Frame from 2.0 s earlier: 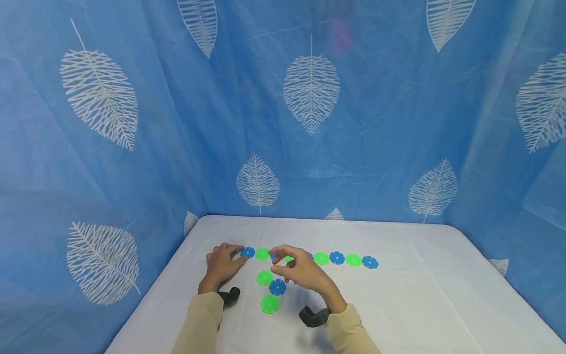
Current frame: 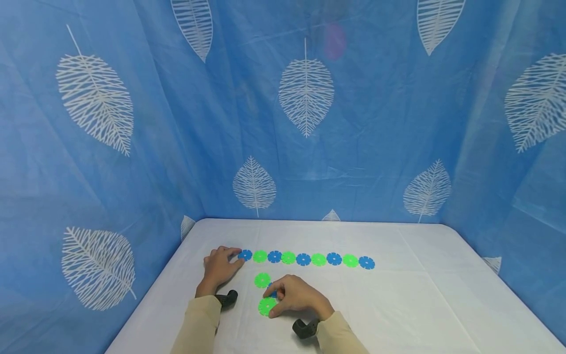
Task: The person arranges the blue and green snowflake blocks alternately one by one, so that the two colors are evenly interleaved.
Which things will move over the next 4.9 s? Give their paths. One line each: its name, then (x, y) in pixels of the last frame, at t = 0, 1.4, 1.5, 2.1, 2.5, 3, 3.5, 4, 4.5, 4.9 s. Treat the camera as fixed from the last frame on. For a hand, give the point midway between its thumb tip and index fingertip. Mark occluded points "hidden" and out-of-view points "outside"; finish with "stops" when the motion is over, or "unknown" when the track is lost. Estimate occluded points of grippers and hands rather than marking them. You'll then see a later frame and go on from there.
green snowflake block: (268, 307) (266, 307) (266, 307) (266, 307) (267, 298) (283, 271) (309, 254) (335, 243) (364, 235) (380, 237)
right hand: (268, 310) (266, 310) (266, 310) (266, 310) (268, 300) (283, 273) (311, 255) (337, 246) (368, 237) (384, 237)

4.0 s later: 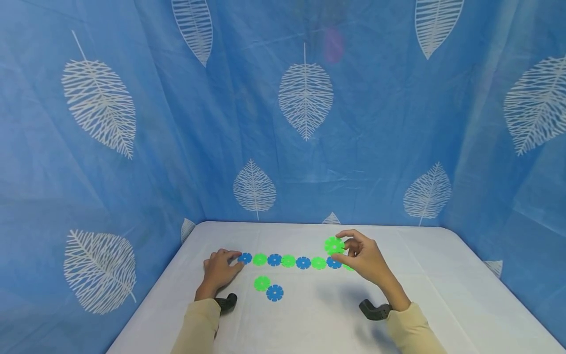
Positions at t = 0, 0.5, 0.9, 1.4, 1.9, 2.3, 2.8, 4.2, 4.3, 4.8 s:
green snowflake block: (334, 246) (364, 238) (380, 240) (386, 249) (383, 261) stops
right hand: (336, 249) (367, 240) (383, 239) (389, 249) (386, 262) (387, 263) (386, 264) (383, 256) (383, 256) (373, 248)

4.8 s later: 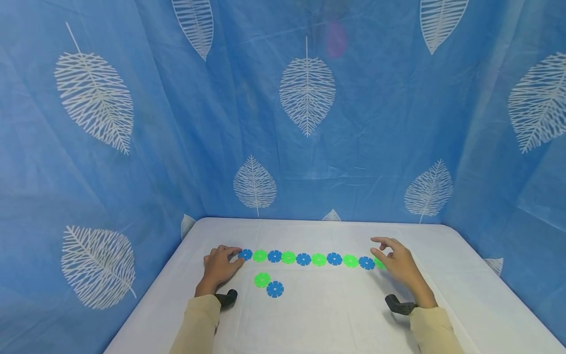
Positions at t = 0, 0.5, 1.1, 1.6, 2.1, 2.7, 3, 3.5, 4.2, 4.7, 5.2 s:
right hand: (373, 246) (353, 238) (315, 233) (300, 243) (285, 256) (275, 275) (275, 281) (273, 288) stops

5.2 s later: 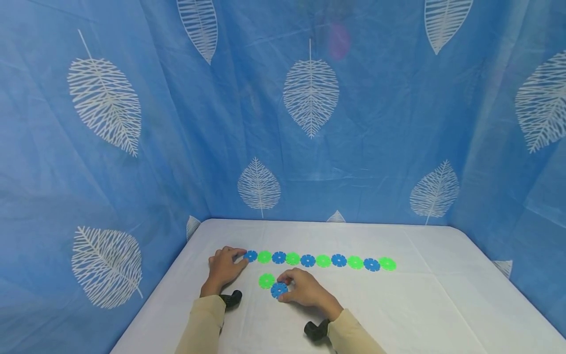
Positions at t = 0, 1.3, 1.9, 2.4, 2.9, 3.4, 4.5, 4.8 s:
blue snowflake block: (279, 291) (279, 285) (294, 264) (330, 240) (364, 236) (390, 233) (406, 263) (407, 265)
right hand: (279, 293) (279, 286) (296, 266) (334, 242) (368, 235) (395, 233) (411, 262) (411, 264)

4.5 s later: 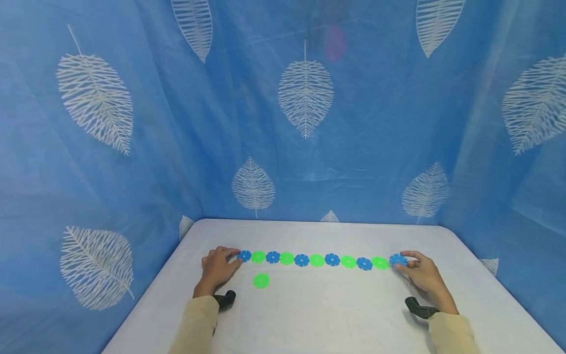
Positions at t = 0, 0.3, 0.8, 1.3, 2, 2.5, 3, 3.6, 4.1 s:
right hand: (403, 261) (403, 263) (402, 265) (401, 265) (401, 262) (398, 259) (390, 254) (382, 242) (357, 235)

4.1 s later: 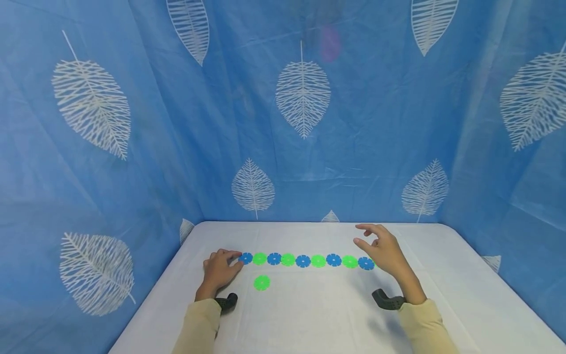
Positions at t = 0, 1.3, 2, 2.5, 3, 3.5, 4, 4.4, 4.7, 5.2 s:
right hand: (357, 235) (270, 258) (256, 279) (258, 282) (260, 284) (260, 284) (261, 284) (260, 286) stops

